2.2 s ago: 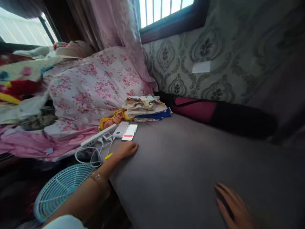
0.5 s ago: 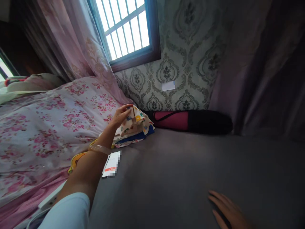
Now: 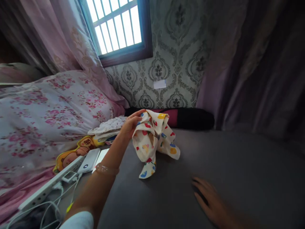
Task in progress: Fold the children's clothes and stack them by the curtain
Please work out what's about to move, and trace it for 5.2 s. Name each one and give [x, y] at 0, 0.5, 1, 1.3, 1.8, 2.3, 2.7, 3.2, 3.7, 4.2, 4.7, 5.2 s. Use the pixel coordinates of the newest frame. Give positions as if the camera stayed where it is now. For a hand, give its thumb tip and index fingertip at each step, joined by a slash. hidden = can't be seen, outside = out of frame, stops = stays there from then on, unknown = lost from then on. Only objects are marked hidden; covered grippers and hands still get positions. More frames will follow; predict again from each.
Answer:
white child's shirt with colorful letters: [152, 137] [163, 155] [163, 161] [170, 161] [178, 155] [190, 156] [203, 154] [186, 154] [186, 159] [187, 152] [203, 159] [213, 159]
left hand: [142, 119]/[145, 110] [156, 137]/[160, 130] [170, 144]/[170, 138] [172, 144]/[172, 142] [195, 179]/[190, 172] [192, 176]/[196, 174] [185, 154]/[182, 155] [165, 144]/[163, 144] [165, 147]/[163, 145] [163, 132]/[162, 132] [164, 101]/[163, 101] [173, 102]/[172, 102]
right hand: [197, 194]/[191, 185] [189, 159]/[184, 158] [176, 151]/[174, 150] [190, 142]/[192, 143] [211, 137]/[213, 137] [229, 138]/[232, 136] [234, 139]/[234, 139] [212, 149]/[210, 151] [208, 155]/[208, 157] [225, 137]/[220, 135] [267, 106]/[259, 109] [269, 102]/[272, 108]

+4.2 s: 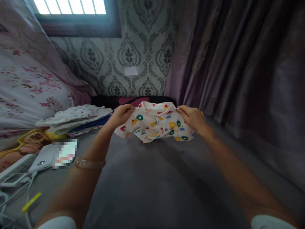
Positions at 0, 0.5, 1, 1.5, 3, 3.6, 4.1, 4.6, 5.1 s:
white child's shirt with colorful letters: [153, 123] [162, 119] [168, 118] [169, 108] [173, 107] [171, 105] [170, 100] [176, 131] [161, 160]
left hand: [135, 111]/[135, 113] [133, 80]/[133, 81] [141, 82]/[141, 83] [145, 80]/[142, 80] unknown
right hand: [178, 110]/[176, 110] [195, 86]/[193, 88] [196, 83]/[198, 87] [189, 84]/[190, 89] [195, 80]/[195, 83] [193, 80]/[190, 84] [200, 73]/[196, 77] [225, 67]/[215, 72] [183, 113]/[181, 115]

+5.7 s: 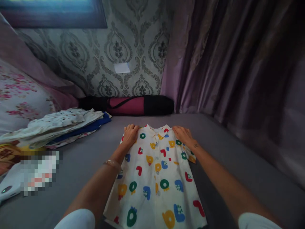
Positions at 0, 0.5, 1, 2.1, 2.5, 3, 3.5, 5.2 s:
white child's shirt with colorful letters: [155, 172] [154, 163] [153, 165] [154, 163] [152, 165] [152, 165] [155, 165] [154, 162]
left hand: [138, 130]/[139, 129] [138, 127]/[140, 126] [139, 129]/[141, 129] [146, 127]/[147, 126] [147, 127]/[147, 126] [118, 133]/[117, 135] unknown
right hand: [174, 129]/[173, 131] [172, 128]/[170, 129] [170, 130]/[168, 130] [164, 128]/[163, 127] [163, 129]/[163, 128] [192, 132]/[189, 134] [186, 137]/[187, 138] [178, 136]/[176, 132]

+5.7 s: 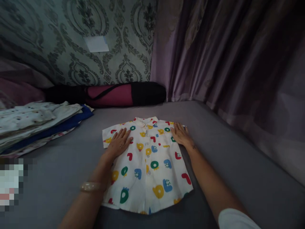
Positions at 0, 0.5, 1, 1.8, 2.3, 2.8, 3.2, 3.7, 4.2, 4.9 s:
left hand: [131, 138]/[130, 131] [128, 145]/[127, 136] [100, 182]/[97, 189] [103, 193]/[103, 176] [95, 202]/[104, 188] [136, 155]/[136, 144] [142, 161]/[141, 146] [139, 201]/[145, 177] [129, 170]/[132, 157] [124, 148]/[126, 145]
right hand: [172, 129]/[174, 124] [187, 145]/[186, 149] [182, 172]/[188, 177] [184, 174]/[183, 167] [187, 178]/[183, 173] [158, 144]/[155, 137] [155, 158]/[152, 145] [164, 209]/[151, 189] [165, 182]/[156, 173] [172, 154]/[166, 154]

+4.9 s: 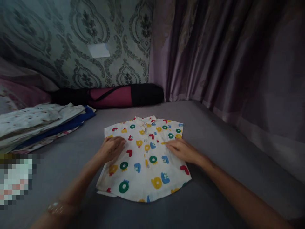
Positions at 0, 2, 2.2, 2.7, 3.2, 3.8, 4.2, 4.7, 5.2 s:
left hand: [125, 143]/[127, 141] [156, 115]/[155, 118] [156, 115]/[154, 118] [154, 117]/[155, 118] [130, 119]/[131, 119] [106, 128]/[105, 125] [119, 165]/[124, 155] [100, 188]/[98, 182] [97, 184]/[97, 184]
right hand: [169, 146]/[164, 148] [159, 119]/[158, 118] [159, 119]/[158, 118] [159, 120]/[156, 119] [159, 120]/[156, 119] [159, 120]/[157, 119] [158, 124]/[156, 121] [126, 160]/[125, 149] [116, 186]/[114, 170]

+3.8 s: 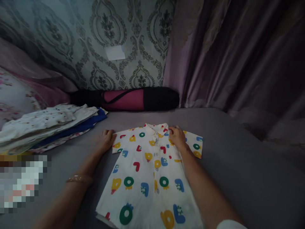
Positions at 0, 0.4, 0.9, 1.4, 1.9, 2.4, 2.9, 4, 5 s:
left hand: [115, 134]/[113, 131] [123, 185]/[130, 171] [99, 213]/[98, 203] [97, 206]/[97, 205] [86, 218]/[100, 199] [151, 199]/[152, 172] [140, 167]/[138, 149] [131, 135]/[127, 128] [133, 155]/[133, 144]
right hand: [172, 131]/[169, 128] [171, 135]/[168, 131] [131, 180]/[132, 163] [116, 217]/[116, 191] outside [171, 194]/[168, 170] [170, 165]/[170, 149] [179, 135]/[185, 129] [142, 132]/[144, 125]

